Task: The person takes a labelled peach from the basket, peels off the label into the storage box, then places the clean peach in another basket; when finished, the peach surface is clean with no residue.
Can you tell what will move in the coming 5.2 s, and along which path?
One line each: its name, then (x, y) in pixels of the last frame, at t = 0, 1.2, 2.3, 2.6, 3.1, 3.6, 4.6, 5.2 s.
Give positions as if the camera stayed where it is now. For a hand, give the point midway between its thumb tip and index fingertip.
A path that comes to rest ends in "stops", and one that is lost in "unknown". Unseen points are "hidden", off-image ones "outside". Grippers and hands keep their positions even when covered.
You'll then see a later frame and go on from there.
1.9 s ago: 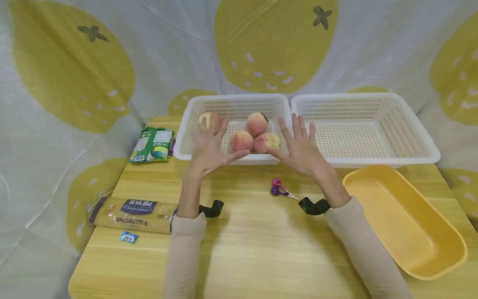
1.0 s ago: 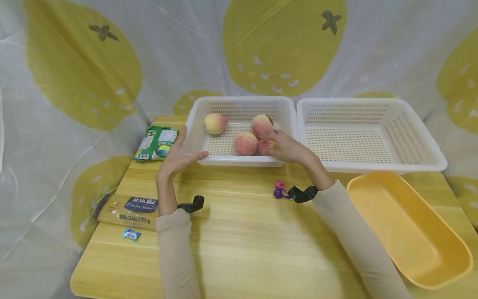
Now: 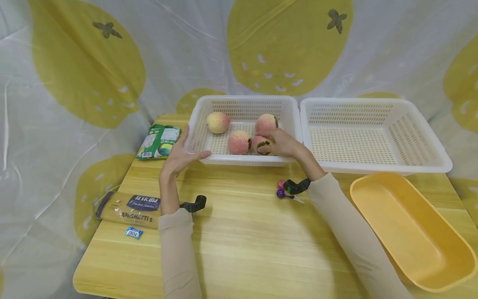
pink and yellow peach: (262, 145) (266, 197) (263, 206) (263, 206) (262, 205) (263, 207) stops
round black and gold sticker: (263, 147) (271, 200) (266, 210) (267, 208) (265, 204) (268, 207) stops
left hand: (192, 137) (192, 136) (242, 181) (257, 205) (256, 202) (260, 203) stops
right hand: (252, 142) (257, 192) (254, 202) (256, 201) (263, 199) stops

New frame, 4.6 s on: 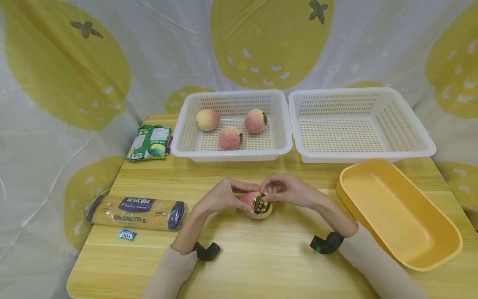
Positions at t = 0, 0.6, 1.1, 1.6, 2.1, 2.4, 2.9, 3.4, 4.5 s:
round black and gold sticker: (261, 204) (262, 204) (260, 203) (261, 201) (262, 198) (262, 197) (264, 201) (315, 186) (358, 192)
right hand: (259, 197) (259, 196) (258, 195) (259, 193) (259, 191) (260, 190) (262, 198) (319, 179) (363, 186)

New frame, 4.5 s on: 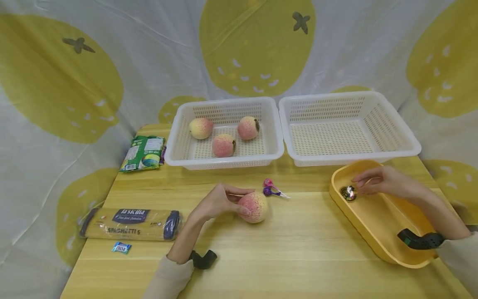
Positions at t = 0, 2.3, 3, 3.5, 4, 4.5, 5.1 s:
pink and yellow peach: (253, 208) (326, 144) (335, 146) stops
left hand: (245, 203) (324, 140) (323, 145) (237, 135) (171, 144) stops

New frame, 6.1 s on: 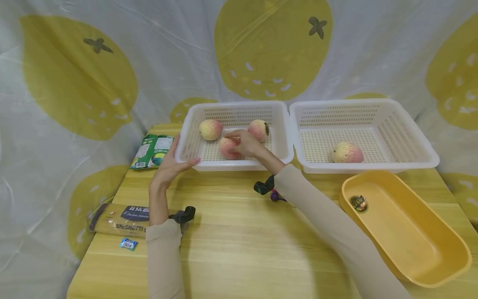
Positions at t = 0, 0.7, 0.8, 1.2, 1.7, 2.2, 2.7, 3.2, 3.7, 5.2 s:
pink and yellow peach: (230, 148) (230, 148) (230, 148) (230, 148) (239, 150) (261, 210) (264, 217) (261, 216) (254, 216) (247, 214)
round black and gold sticker: hidden hidden hidden hidden hidden hidden hidden hidden (263, 206) (254, 210)
left hand: (182, 145) (182, 145) (182, 145) (182, 145) (182, 145) (182, 145) (179, 142) (251, 209) (247, 211) (245, 206)
right hand: (222, 143) (222, 144) (222, 144) (221, 143) (232, 149) (252, 211) (255, 218) (255, 215) (253, 212) (250, 202)

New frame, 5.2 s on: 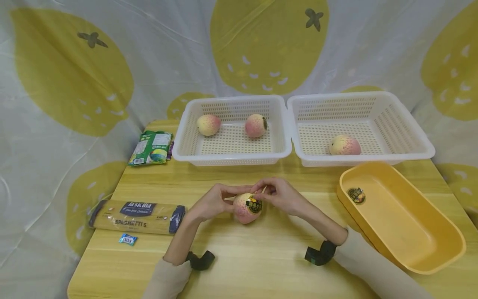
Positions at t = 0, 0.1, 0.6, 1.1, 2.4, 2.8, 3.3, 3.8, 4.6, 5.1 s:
pink and yellow peach: (246, 208) (246, 208) (245, 208) (245, 207) (246, 206) (247, 205) (247, 206) (290, 178) (325, 148) (325, 146)
round black and gold sticker: (253, 204) (252, 203) (251, 204) (251, 202) (379, 204) (376, 212) stops
left hand: (244, 201) (244, 200) (242, 201) (241, 200) (240, 199) (240, 198) (243, 199) (283, 170) (325, 144) (327, 143)
right hand: (249, 197) (249, 197) (248, 198) (248, 197) (380, 198) (378, 203) unknown

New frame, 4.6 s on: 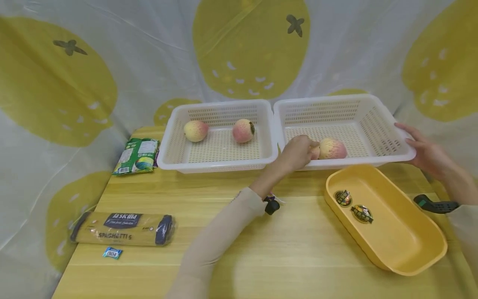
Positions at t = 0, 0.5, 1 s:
pink and yellow peach: (311, 151) (311, 149) (305, 134)
left hand: (311, 147) (313, 146) (240, 133)

